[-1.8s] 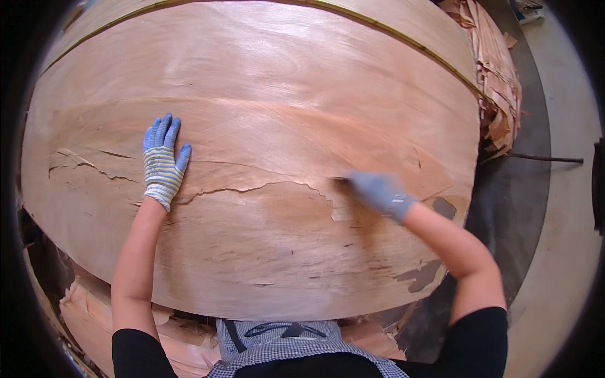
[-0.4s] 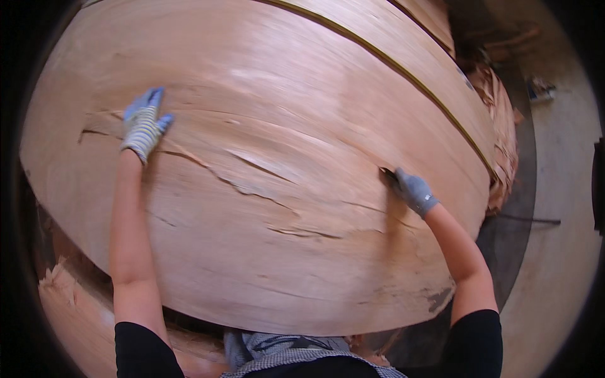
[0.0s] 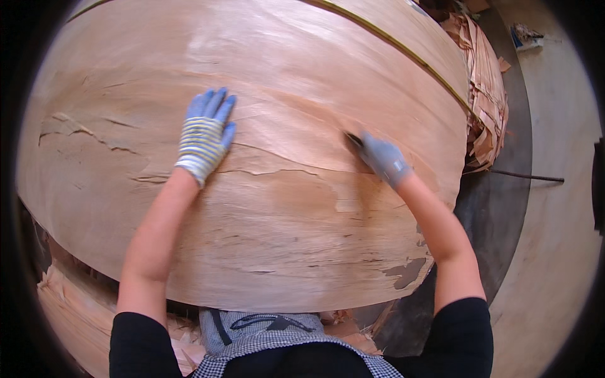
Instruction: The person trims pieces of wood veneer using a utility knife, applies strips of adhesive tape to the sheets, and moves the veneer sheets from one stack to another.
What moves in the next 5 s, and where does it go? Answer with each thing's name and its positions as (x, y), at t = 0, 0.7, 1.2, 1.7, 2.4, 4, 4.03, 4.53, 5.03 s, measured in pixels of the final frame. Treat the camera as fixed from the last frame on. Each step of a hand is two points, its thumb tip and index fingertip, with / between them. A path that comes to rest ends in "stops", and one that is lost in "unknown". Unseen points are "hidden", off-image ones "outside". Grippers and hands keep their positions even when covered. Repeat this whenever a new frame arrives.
black utility knife: (354, 141) (423, 176) (294, 354) (223, 332) (383, 346) (482, 206) (481, 203) (464, 158) hidden
long narrow veneer strip: (274, 96) (339, 126) (207, 266) (137, 299) (240, 323) hidden hidden hidden hidden
long white tape strip: hidden hidden hidden hidden hidden (466, 187) (473, 189) (459, 155) (446, 184)
left hand: (228, 126)/(230, 99) (214, 124)/(217, 98) (195, 84)/(175, 51) (121, 315)/(111, 309) (324, 337)/(315, 330) (467, 196)/(462, 194) (470, 196)/(465, 194) (452, 191)/(447, 177) (437, 138)/(433, 122)
right hand: (357, 147)/(364, 142) (420, 184)/(424, 181) (282, 363)/(285, 352) (223, 343)/(226, 333) (379, 348)/(381, 345) (481, 208)/(481, 198) (481, 204)/(481, 194) (464, 160)/(462, 160) (432, 118)/(432, 116)

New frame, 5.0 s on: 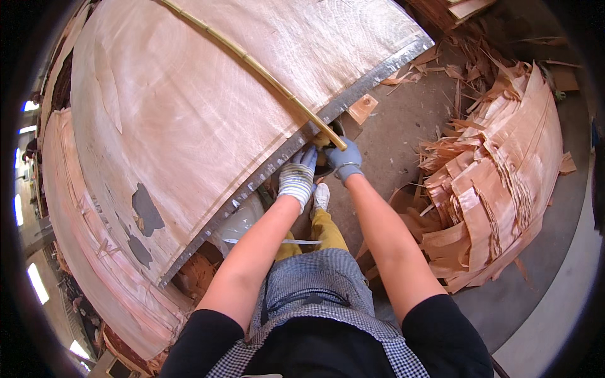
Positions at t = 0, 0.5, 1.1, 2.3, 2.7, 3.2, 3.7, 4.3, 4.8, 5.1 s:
black utility knife: hidden hidden hidden (75, 223) (74, 148) (90, 78) (101, 56) (106, 79) (129, 84) (124, 124)
long white tape strip: (274, 242) (420, 199) (190, 333) hidden (69, 169) (81, 107) (90, 77) (91, 95) (110, 109) (105, 142)
left hand: (312, 175)/(313, 147) (318, 223)/(316, 195) (184, 326)/(183, 322) (72, 222)/(73, 219) (64, 153)/(65, 152) (82, 76)/(85, 71) (96, 55)/(100, 47) (99, 67)/(104, 58) (114, 80)/(120, 72) (106, 118)/(110, 113)
right hand: (330, 147)/(339, 146) (399, 224)/(403, 222) (176, 328)/(174, 322) (74, 222)/(75, 221) (74, 151)/(75, 150) (90, 69)/(93, 70) (101, 52)/(104, 54) (106, 76)/(107, 80) (128, 80)/(130, 87) (123, 122)/(124, 126)

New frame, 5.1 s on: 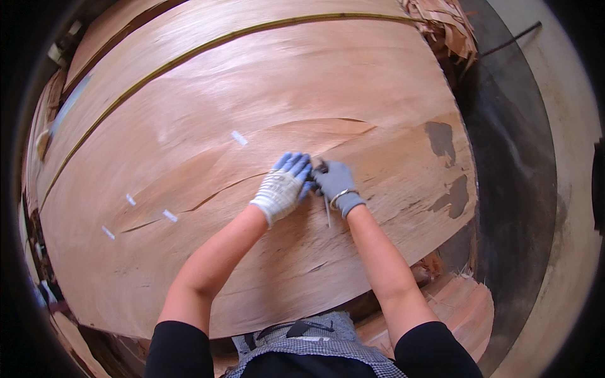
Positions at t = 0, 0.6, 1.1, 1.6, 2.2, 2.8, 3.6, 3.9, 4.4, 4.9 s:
black utility knife: (320, 170) (375, 140) (375, 210) (201, 343) (195, 360) (353, 334) (472, 277) (481, 292) (507, 202) (509, 124)
short white tape strip: hidden hidden hidden hidden (207, 346) (192, 329) (381, 248) (437, 191) (432, 160) (440, 167)
left hand: (306, 181)/(310, 162) (364, 136)/(368, 126) (308, 196)/(303, 174) (204, 314)/(191, 303) (198, 307)/(189, 297) (204, 286)/(202, 280) (423, 209)/(427, 197) (459, 164)/(464, 150) (440, 126)/(434, 118) (434, 131)/(429, 129)
right hand: (317, 169)/(321, 173) (370, 134)/(374, 145) (362, 185)/(364, 189) (196, 345)/(197, 341) (195, 367)/(198, 360) (346, 335)/(346, 333) (470, 279)/(470, 274) (480, 290)/(478, 289) (509, 225)/(508, 225) (509, 124)/(508, 121)

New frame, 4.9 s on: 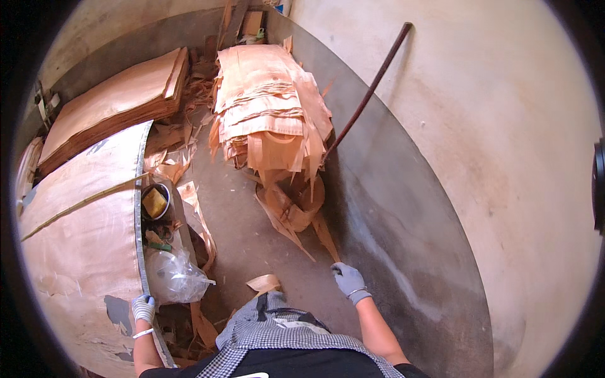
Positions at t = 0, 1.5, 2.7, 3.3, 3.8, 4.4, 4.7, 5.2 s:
black utility knife: (337, 271) (264, 141) outside hidden hidden hidden hidden hidden
short white tape strip: (143, 333) (294, 323) outside hidden hidden hidden hidden hidden
wide reddish veneer scrap: (276, 151) (260, 129) outside hidden hidden hidden hidden hidden
left hand: (151, 299)/(149, 296) (265, 272)/(259, 272) outside unknown
right hand: (336, 271)/(335, 267) (265, 143)/(257, 138) outside unknown

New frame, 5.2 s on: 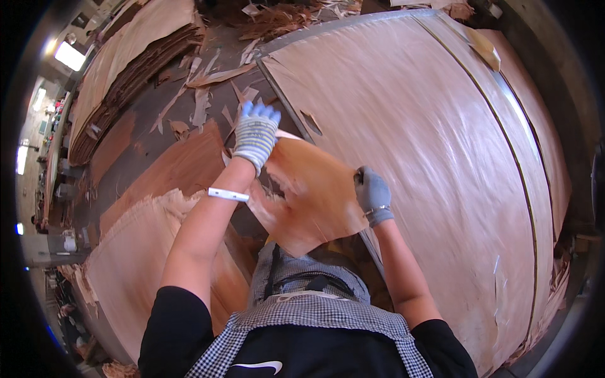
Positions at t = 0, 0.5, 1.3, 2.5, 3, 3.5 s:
black utility knife: (359, 178) (339, 140) (316, 148) (357, 198) (356, 166) (336, 150)
short white tape strip: (229, 195) (259, 169) (252, 144) (249, 139) (255, 142) (237, 153)
wide reddish veneer scrap: (310, 194) (316, 125) (320, 126) (320, 126) (322, 136) (316, 139)
left hand: (274, 133)/(277, 118) (317, 138)/(327, 132) (306, 118)/(302, 90) (304, 119)/(301, 89) (305, 118)/(294, 83) (301, 120)/(298, 90)
right hand: (358, 175)/(361, 176) (342, 135)/(345, 131) (323, 161)/(325, 160) (359, 204)/(364, 203) (348, 168)/(355, 167) (329, 151)/(337, 150)

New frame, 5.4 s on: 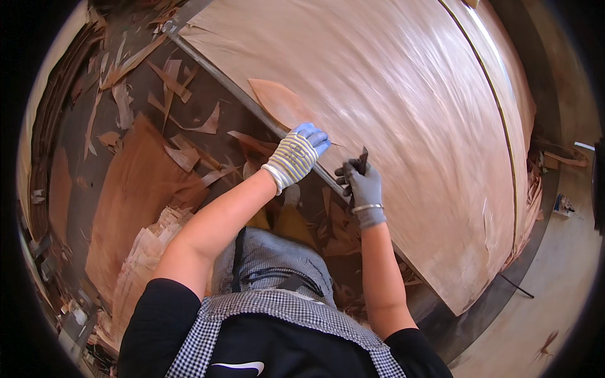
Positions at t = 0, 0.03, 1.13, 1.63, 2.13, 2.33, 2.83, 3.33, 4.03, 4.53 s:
black utility knife: (360, 164) (359, 161) (284, 85) (327, 97) (363, 197) (353, 220) (337, 208) (311, 152) (302, 162) (306, 213)
large veneer sheet with holes: (411, 118) (411, 118) (411, 118) (411, 118) (411, 118) (411, 118) (438, 108) (439, 91) (432, 95) (418, 105)
leaf-shaped veneer patch: (285, 108) (286, 108) hidden (289, 110) (289, 110) (289, 110) (301, 95) (321, 83) (313, 76) (299, 96)
left hand: (315, 150)/(326, 142) (316, 151)/(326, 143) (251, 107)/(258, 92) (257, 100)/(270, 84) (246, 80)/(224, 69) (236, 72)/(210, 57) (252, 27)/(213, 16) (263, 14)/(248, 9) (260, 15)/(252, 12) (235, 39)/(229, 37)
right hand: (345, 162)/(344, 162) (344, 159)/(343, 160) (273, 89)/(274, 93) (317, 101)/(316, 107) (350, 195)/(358, 198) (341, 222)/(349, 228) (331, 215)/(335, 209) (321, 137)/(325, 123) (298, 162)/(299, 153) (303, 211)/(305, 203)

